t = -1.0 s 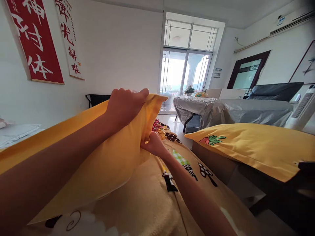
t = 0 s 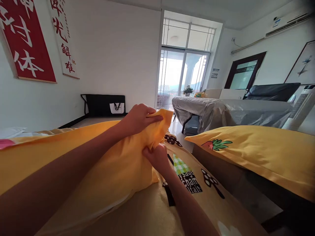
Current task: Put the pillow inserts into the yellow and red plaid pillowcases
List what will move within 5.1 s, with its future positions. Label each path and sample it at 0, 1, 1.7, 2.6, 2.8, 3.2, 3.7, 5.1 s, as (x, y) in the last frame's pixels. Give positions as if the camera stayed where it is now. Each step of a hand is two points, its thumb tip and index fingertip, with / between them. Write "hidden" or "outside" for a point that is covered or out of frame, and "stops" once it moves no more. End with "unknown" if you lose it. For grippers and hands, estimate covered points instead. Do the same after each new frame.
yellow cartoon pillowcase: (94, 180) (90, 171) (74, 180) (69, 156) (65, 176) (68, 187) (71, 205) (82, 172)
white pillow insert: hidden hidden hidden (73, 204) (74, 223) hidden hidden hidden
left hand: (163, 117)/(144, 116) (160, 99)/(141, 103) (126, 126)/(122, 133) unknown
right hand: (145, 148)/(149, 154) (146, 124)/(144, 121) (140, 119)/(141, 123) (140, 111)/(144, 121) (140, 111)/(146, 120) (132, 103)/(139, 113) (134, 155)/(135, 151) (126, 216)/(126, 213)

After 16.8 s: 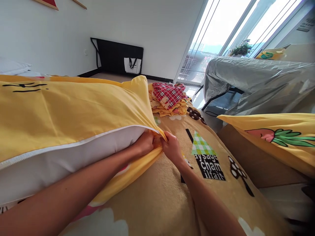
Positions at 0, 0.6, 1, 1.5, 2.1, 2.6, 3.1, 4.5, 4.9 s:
white pillow insert: (74, 159) (74, 158) (71, 159) (70, 159) (70, 159) (71, 158) (71, 153) (71, 155) (69, 156)
left hand: (154, 143)/(157, 144) (157, 137)/(164, 135) (155, 135)/(158, 135) (158, 139)/(161, 142) (157, 138)/(161, 141) (156, 139)/(158, 142) (151, 148)/(155, 149) (156, 139)/(163, 140) (155, 140)/(161, 140)
right hand: (162, 138)/(161, 140) (157, 135)/(158, 136) (155, 143)/(157, 139) (155, 138)/(156, 140) (158, 135)/(155, 136) (155, 137)/(156, 141) stops

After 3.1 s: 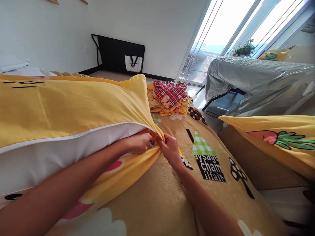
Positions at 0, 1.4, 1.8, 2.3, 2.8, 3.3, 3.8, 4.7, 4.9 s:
left hand: (151, 148)/(155, 149) (156, 139)/(163, 139) (155, 139)/(161, 140) (155, 140)/(162, 139) (155, 140)/(163, 136) (155, 141)/(163, 138) (156, 141)/(160, 140) stops

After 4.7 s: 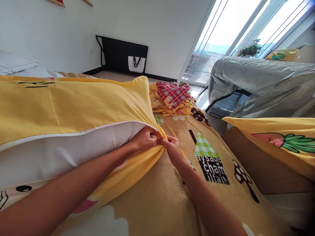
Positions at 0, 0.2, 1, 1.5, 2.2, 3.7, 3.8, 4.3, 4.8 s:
left hand: (156, 139)/(162, 141) (156, 141)/(162, 142) (159, 139)/(165, 137) (159, 138)/(165, 139) (157, 143)/(159, 148) (158, 140)/(164, 139) (157, 140)/(165, 138) (158, 140)/(164, 138) (157, 139)/(158, 131)

